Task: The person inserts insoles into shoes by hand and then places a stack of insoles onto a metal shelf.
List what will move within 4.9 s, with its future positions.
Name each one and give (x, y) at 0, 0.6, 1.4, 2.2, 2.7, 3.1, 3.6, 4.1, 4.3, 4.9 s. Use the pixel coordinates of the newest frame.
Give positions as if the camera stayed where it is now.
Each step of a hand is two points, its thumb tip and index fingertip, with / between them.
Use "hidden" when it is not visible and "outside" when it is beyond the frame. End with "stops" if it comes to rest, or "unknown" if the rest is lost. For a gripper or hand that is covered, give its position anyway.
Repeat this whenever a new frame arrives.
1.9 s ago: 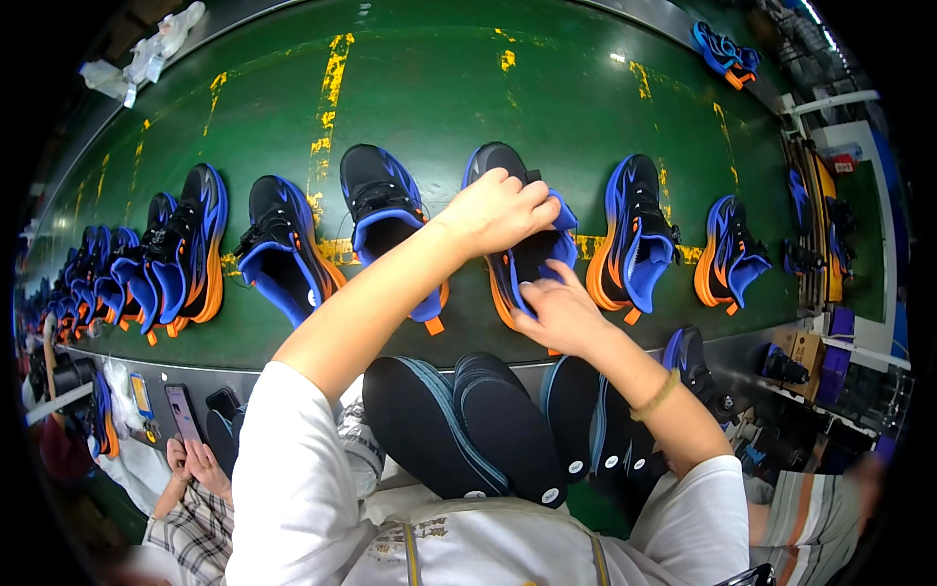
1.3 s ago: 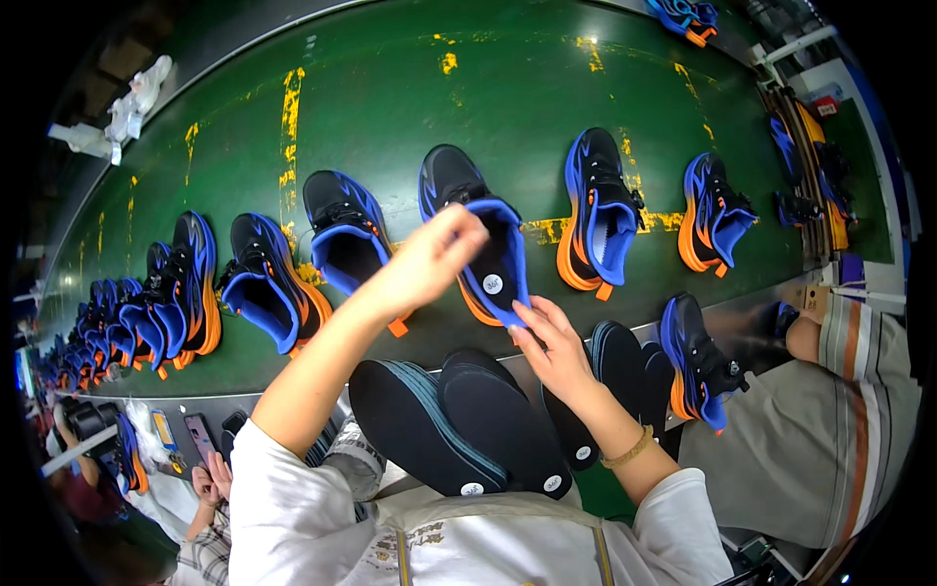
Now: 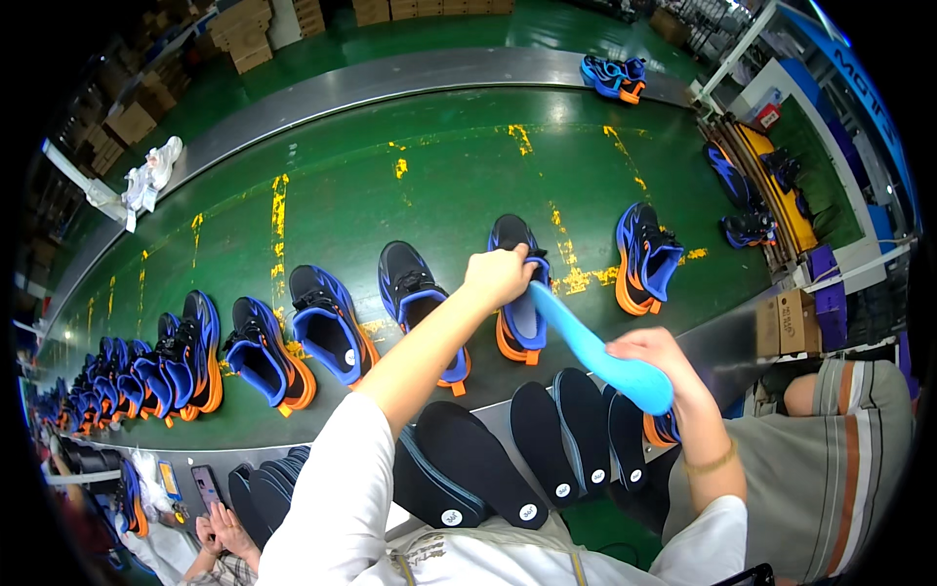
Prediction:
black, blue and orange sneaker: (518, 286) (518, 296) (521, 299) (529, 301) (523, 301) (504, 310) (470, 283) stops
black, blue and orange sneaker: (646, 258) (646, 258) (646, 258) (646, 258) (646, 258) (646, 258) (609, 263) (553, 279) (551, 279) (555, 287)
black insole with blue underside: (603, 356) (530, 305) (531, 302) (540, 309) (537, 315) (526, 319) (495, 297) stops
black insole with blue underside: hidden hidden hidden hidden hidden hidden (578, 422) (582, 418) (586, 415) (612, 302)
left hand: (535, 264)/(521, 255) (535, 264)/(519, 278) (535, 267)/(518, 272) (532, 263)/(535, 239) (531, 286)/(520, 266) (496, 288)/(502, 275) (543, 252)/(528, 235) (567, 258)/(543, 242) (554, 234)/(537, 250) (565, 245)/(547, 258)
right hand: (611, 349)/(609, 353) (535, 321)/(540, 319) (532, 318)/(535, 317) (548, 335)/(543, 332) (556, 351)/(557, 341) (564, 383)/(562, 360) (604, 312)/(613, 302) (581, 465)/(598, 435) (590, 471)/(607, 441) (645, 341)/(650, 342)

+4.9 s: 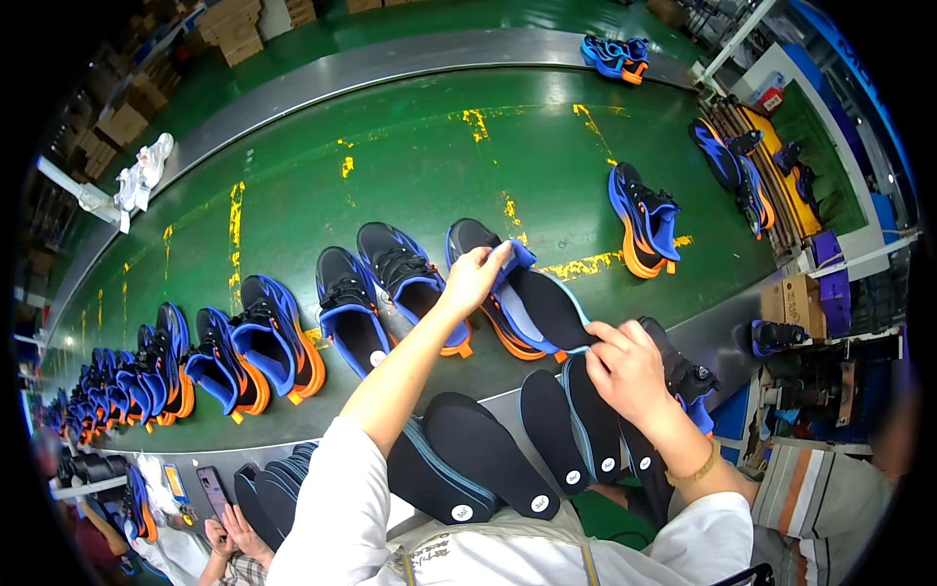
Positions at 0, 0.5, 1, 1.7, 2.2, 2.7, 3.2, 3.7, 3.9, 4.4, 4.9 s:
black, blue and orange sneaker: (501, 289) (500, 289) (502, 286) (503, 286) (510, 286) (511, 288) (514, 286) (514, 280) (512, 280) (523, 285) (524, 283)
black insole with blue underside: (553, 311) (518, 291) (519, 299) (526, 296) (527, 299) (529, 299) (530, 296) (532, 292) (535, 301) (544, 311) (540, 299)
left hand: (507, 243)/(495, 255) (515, 247)/(498, 254) (515, 251)/(501, 258) (525, 262)/(502, 271) (522, 254)/(509, 265) (520, 255)/(510, 266) (544, 258)/(526, 255) (516, 245)/(486, 233) (518, 245)/(501, 226) (542, 288)/(530, 280) (512, 262)/(505, 259)
right hand: (594, 356)/(600, 357) (522, 309)/(527, 305) (532, 326)/(533, 324) (529, 325)/(546, 301) (534, 309)/(533, 305) (536, 315)/(537, 312) (517, 304)/(505, 288) (531, 312)/(522, 302) (546, 345)/(561, 336) (575, 371)/(575, 357) (645, 255)/(652, 255)

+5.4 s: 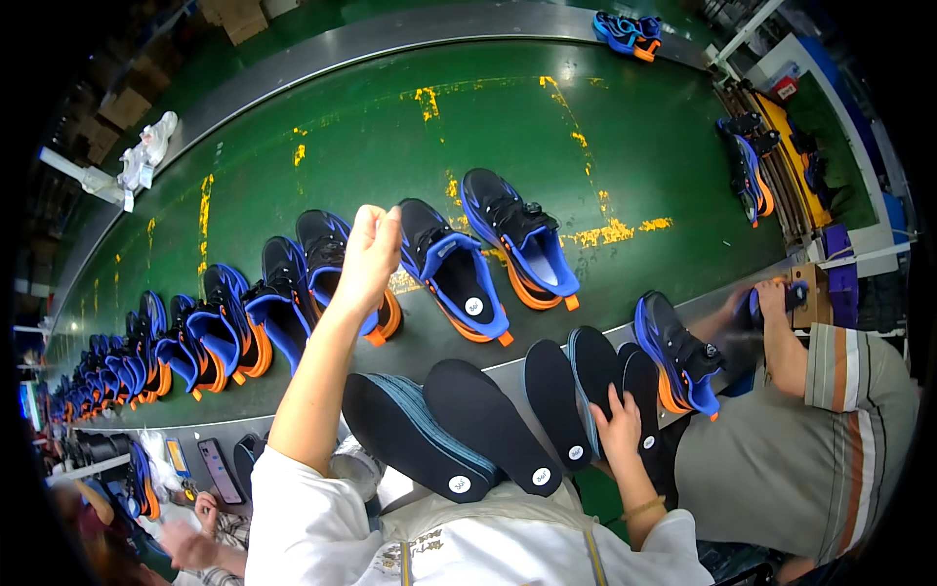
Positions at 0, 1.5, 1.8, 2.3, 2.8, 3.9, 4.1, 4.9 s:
black insole with blue underside: (599, 381) (527, 248) (530, 248) (533, 252) (526, 254) (536, 263) (542, 255) (546, 269)
left hand: (399, 215)/(394, 230) (517, 200)/(497, 217) (519, 202)/(501, 218) (515, 200)/(496, 189) (510, 231)/(502, 218) (514, 247)/(513, 242) (522, 240)/(519, 239) (513, 297)/(513, 292)
right hand: (594, 409)/(613, 385) (544, 273)/(548, 270) (535, 272)/(536, 268) (539, 278)/(543, 274) (555, 304)/(560, 297) (558, 314)/(559, 300) (572, 331)/(576, 313) (569, 338)/(578, 311)

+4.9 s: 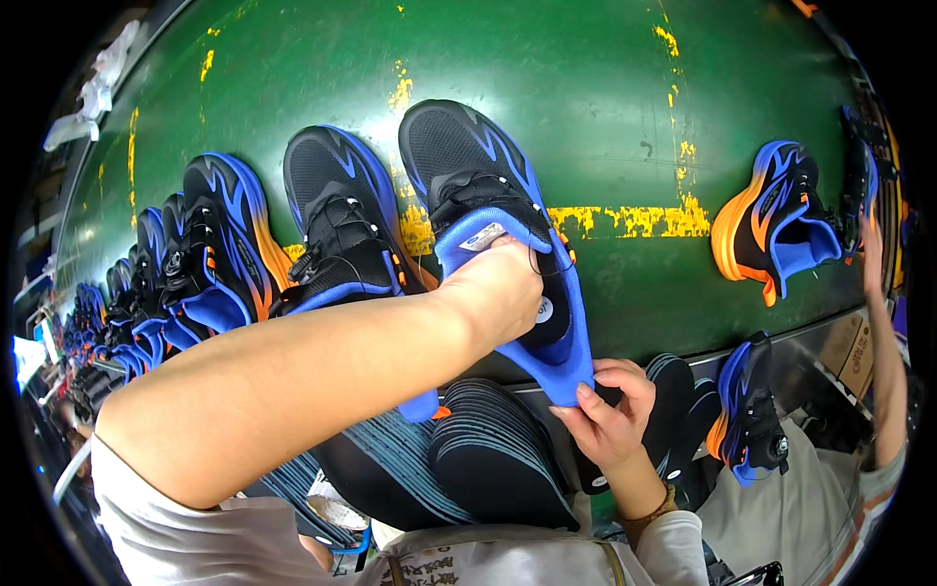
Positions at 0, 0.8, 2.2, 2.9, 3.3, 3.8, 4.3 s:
black, blue and orange sneaker: (495, 246) (489, 250) (491, 269) (496, 382) (496, 382) (496, 382) hidden
black insole with blue underside: (542, 303) (548, 313) (516, 324) (474, 479) hidden hidden hidden
stack of black insoles: (388, 472) (388, 472) (388, 472) (492, 431) (496, 389) (513, 371) (594, 314)
left hand: (480, 315)/(485, 297) (488, 317)/(489, 307) (307, 529)/(333, 512) (420, 483)/(384, 469) (390, 460)/(354, 444) (354, 541)/(340, 528) (495, 479)/(499, 475)
right hand: (549, 411)/(574, 392) (548, 409)/(577, 388) (567, 388)/(588, 377) (499, 495)/(485, 481) (496, 501)/(493, 492) (499, 497)/(501, 490) (669, 357)/(646, 331)

